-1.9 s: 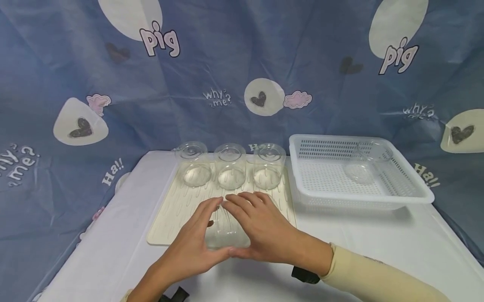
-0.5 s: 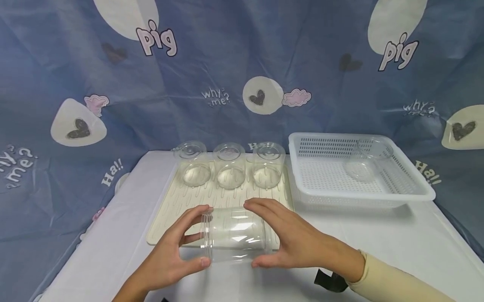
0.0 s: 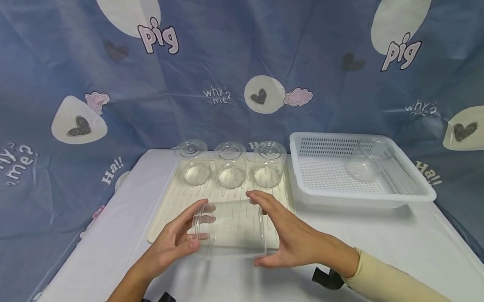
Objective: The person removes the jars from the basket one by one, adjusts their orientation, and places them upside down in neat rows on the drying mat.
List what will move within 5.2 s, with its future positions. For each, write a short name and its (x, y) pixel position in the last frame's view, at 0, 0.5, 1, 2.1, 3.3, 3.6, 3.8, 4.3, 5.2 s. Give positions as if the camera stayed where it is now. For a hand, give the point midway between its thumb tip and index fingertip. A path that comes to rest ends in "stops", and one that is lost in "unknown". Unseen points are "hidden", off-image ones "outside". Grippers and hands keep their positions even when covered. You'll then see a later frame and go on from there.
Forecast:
clear plastic jar: (231, 230) (234, 230) (240, 211) (226, 200) (208, 194) (204, 198) (201, 198) (192, 196) (188, 194)
left hand: (200, 218) (197, 225) (164, 236) (161, 229) stops
right hand: (247, 229) (248, 227) (247, 210) (224, 197) (202, 189) (198, 191) (195, 189) (186, 186) (178, 186)

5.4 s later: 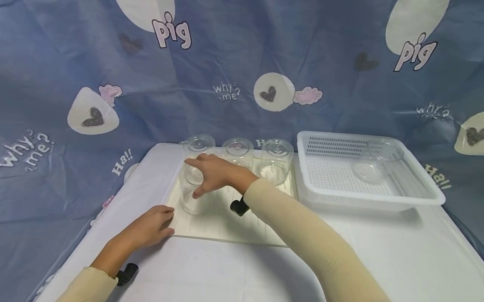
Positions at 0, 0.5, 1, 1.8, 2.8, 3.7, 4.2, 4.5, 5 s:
clear plastic jar: (195, 186) (193, 188) (187, 191) stops
right hand: (184, 178) (182, 178) (175, 181) (173, 182) (188, 181) (352, 132) (370, 139) (379, 140) (388, 146)

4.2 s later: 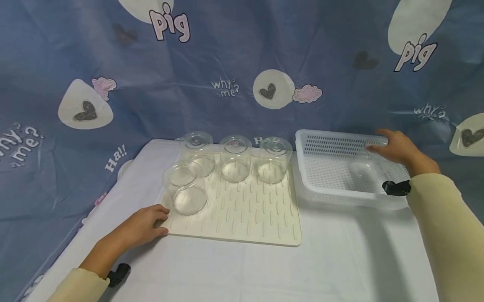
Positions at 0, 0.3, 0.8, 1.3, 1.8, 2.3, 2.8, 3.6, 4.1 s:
clear plastic jar: (373, 160) (373, 160) (373, 160) (372, 159) (371, 159) (372, 158) (381, 158) (376, 146) (361, 134)
right hand: (368, 139) (377, 140) (386, 146) (379, 153) (378, 153) (378, 152) (390, 149) (382, 134) (365, 123)

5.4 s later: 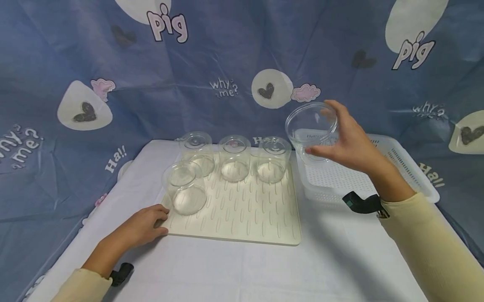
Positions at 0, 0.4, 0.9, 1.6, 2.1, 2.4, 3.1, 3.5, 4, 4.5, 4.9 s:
clear plastic jar: (312, 133) (274, 158) (263, 181) (257, 202) (262, 220) (263, 219) (260, 215) (256, 212) (255, 204) (253, 204) (257, 203)
left hand: (164, 227) (164, 226) (162, 227) (201, 209) (247, 213) (249, 211) (242, 208) (234, 205) (224, 193) (222, 190) (218, 202)
right hand: (309, 127) (271, 156) (253, 181) (245, 201) (243, 217) (244, 216) (244, 214) (257, 214) (266, 207) (267, 206) (272, 204)

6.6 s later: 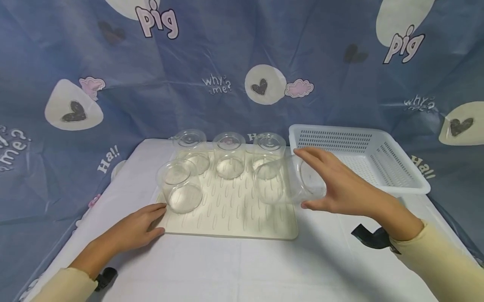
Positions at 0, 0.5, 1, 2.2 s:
clear plastic jar: (288, 179) (286, 176) (279, 180) (267, 187)
right hand: (292, 178) (290, 171) (280, 172) (259, 182)

